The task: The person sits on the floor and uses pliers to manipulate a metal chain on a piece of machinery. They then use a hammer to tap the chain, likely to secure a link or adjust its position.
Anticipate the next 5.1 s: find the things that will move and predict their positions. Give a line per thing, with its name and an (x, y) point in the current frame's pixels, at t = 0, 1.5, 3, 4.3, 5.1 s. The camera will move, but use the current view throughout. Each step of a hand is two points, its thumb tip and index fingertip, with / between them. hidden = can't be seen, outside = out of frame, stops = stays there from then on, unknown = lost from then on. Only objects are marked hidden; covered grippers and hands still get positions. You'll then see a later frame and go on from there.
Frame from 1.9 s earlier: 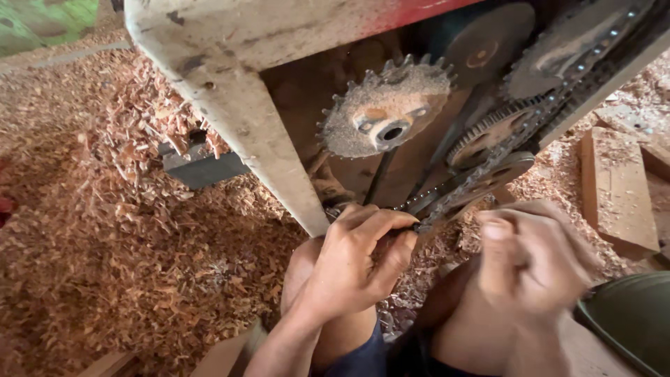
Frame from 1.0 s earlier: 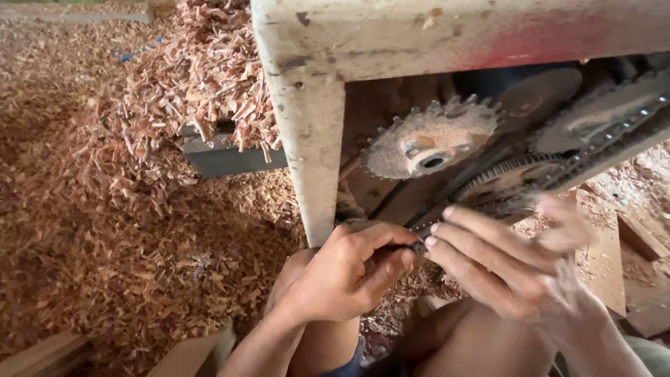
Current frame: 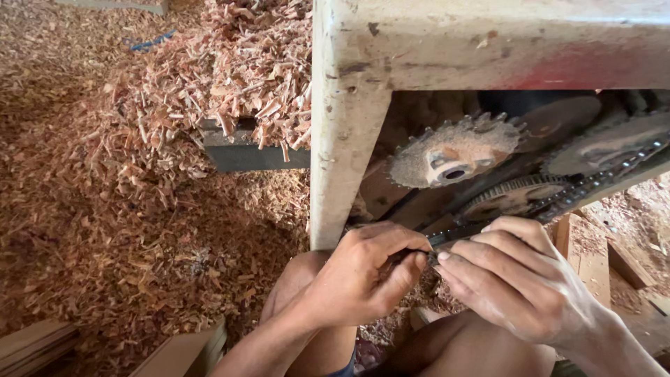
metal roller chain: (550, 212) (550, 211) (516, 240) (518, 235) (512, 231)
left hand: (411, 266)/(425, 247) (415, 264)/(416, 251) (419, 266)/(426, 245) (423, 267)/(426, 249) (430, 258)/(431, 240)
right hand: (450, 273)/(449, 257) (445, 275)/(437, 242) (456, 287)/(461, 269) (451, 275)/(465, 266) (444, 259)/(438, 256)

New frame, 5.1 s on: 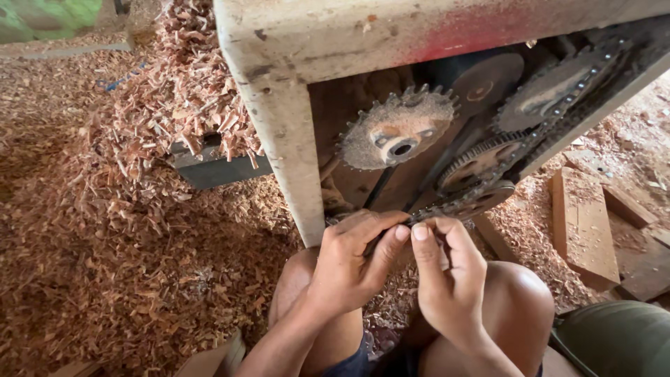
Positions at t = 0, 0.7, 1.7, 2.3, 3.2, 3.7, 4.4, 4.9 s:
metal roller chain: (476, 192) (484, 189) (484, 179) (505, 166) (525, 164) (526, 162) (527, 171) (529, 175)
left hand: (403, 232)/(403, 214) (407, 231)/(405, 217) (415, 240)/(412, 228) (411, 237)/(407, 225) (416, 241)/(413, 218) (416, 241)/(412, 223) (418, 236)/(416, 210) (415, 231)/(414, 205)
right hand: (421, 231)/(417, 229) (432, 227)/(425, 222) (432, 222)/(430, 224) (426, 229)/(433, 215) (435, 236)/(433, 219) (436, 242)/(434, 221) (437, 235)/(439, 217) (434, 234)/(437, 213)

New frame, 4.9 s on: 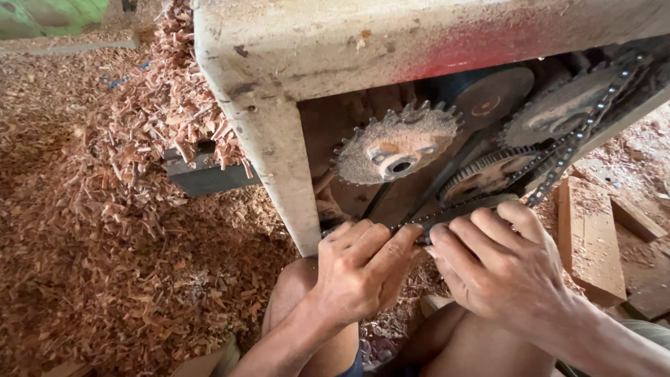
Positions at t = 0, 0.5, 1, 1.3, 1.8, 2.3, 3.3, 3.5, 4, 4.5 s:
metal roller chain: (539, 194) (537, 189) (537, 184) (540, 180) (541, 187) (543, 195) (526, 198) (503, 199) (502, 202) (498, 200)
left hand: (416, 247)/(415, 221) (421, 250)/(414, 220) (411, 250)/(419, 222) (411, 251)/(422, 227) (411, 256)/(416, 241) (414, 265)/(414, 242) (415, 259)/(420, 239) (416, 251)/(419, 229) (415, 256)/(419, 235) (417, 255)/(419, 235)
right hand: (436, 250)/(440, 229) (435, 243)/(440, 223) (436, 246)/(438, 226) (434, 250)/(439, 229) (436, 260)/(438, 237) (442, 258)/(438, 235) (449, 248)/(441, 246) (449, 260)/(453, 253) (448, 254)/(456, 242) (443, 253)/(451, 243)

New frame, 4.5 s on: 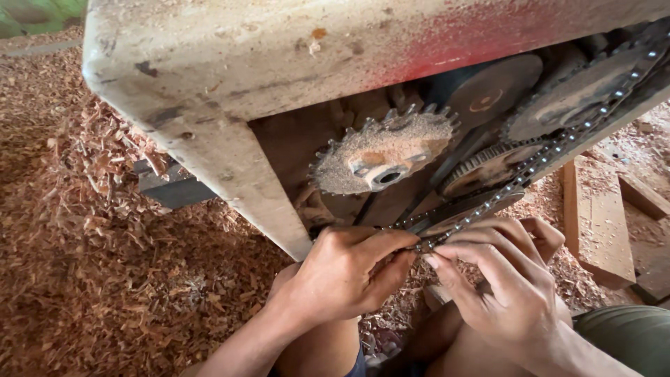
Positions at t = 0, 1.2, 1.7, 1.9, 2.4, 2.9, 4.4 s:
metal roller chain: (497, 198) (511, 194) (514, 194) (518, 195) (512, 201) (505, 193) (519, 205)
left hand: (407, 260)/(410, 238) (411, 260)/(403, 241) (417, 255)/(410, 233) (420, 252)/(415, 228) (417, 252)/(418, 238) (414, 244)/(409, 221) (408, 259)/(399, 245)
right hand: (436, 256)/(445, 246) (456, 252)/(428, 224) (445, 238)/(437, 220) (442, 237)/(445, 220) (458, 238)/(448, 216) (437, 240)/(438, 229) (435, 252)/(423, 226)

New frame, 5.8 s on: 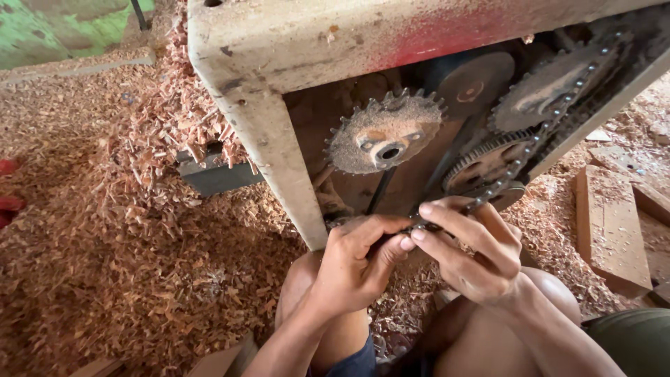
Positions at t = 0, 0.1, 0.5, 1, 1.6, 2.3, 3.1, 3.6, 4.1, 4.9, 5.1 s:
metal roller chain: (490, 193) (494, 193) (506, 188) (502, 176) (463, 159) (472, 180) (460, 157) (456, 162) (451, 161) (514, 187) (537, 161)
left hand: (412, 240)/(409, 226) (413, 243)/(410, 228) (412, 244)/(411, 228) (419, 241)/(411, 220) (367, 216)/(376, 202) (384, 206)/(395, 196) (373, 207)/(376, 198) (374, 211)/(378, 201) (372, 208)/(374, 198) (413, 231)/(436, 225) (432, 165)/(453, 142)
right hand: (437, 231)/(420, 232) (435, 230)/(430, 233) (444, 219)/(449, 219) (434, 212)/(438, 210) (546, 261)/(556, 258) (387, 261)/(385, 255) (354, 241)/(364, 208) (349, 236)/(344, 214) (353, 233)/(340, 201) (363, 218)/(365, 215) (439, 213)/(442, 214)

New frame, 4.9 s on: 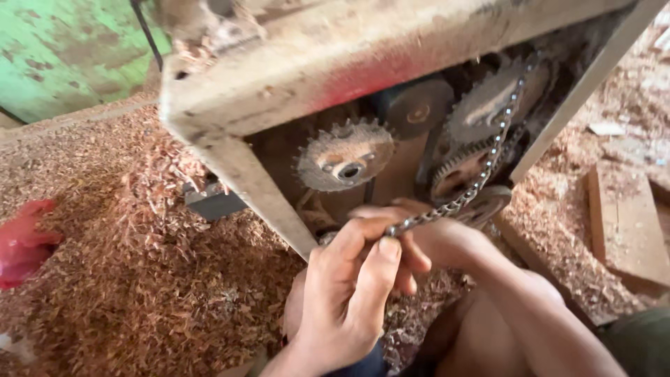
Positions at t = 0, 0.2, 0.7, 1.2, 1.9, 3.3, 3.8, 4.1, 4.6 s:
metal roller chain: (466, 199) (447, 189) (437, 76) (415, 73) (392, 143) (385, 126) (401, 118) (395, 121) (390, 120)
small metal chain clip: hidden hidden hidden hidden hidden hidden (432, 2) (422, 18) (422, 18)
left hand: (386, 244)/(407, 237) (371, 199)/(388, 178) outside/(371, 32) (358, 23)/(347, 46) (346, 45)/(358, 22) (352, 71)/(361, 14) (358, 77)/(363, 31) (352, 70)/(357, 27) (348, 59)/(364, 18)
right hand: (361, 231)/(365, 227) (430, 220)/(435, 220) (437, 312)/(415, 289) (526, 149)/(519, 124) (421, 71)/(384, 36) (398, 75)/(400, 66) outside (440, 293)/(423, 286) (394, 344)/(392, 344)

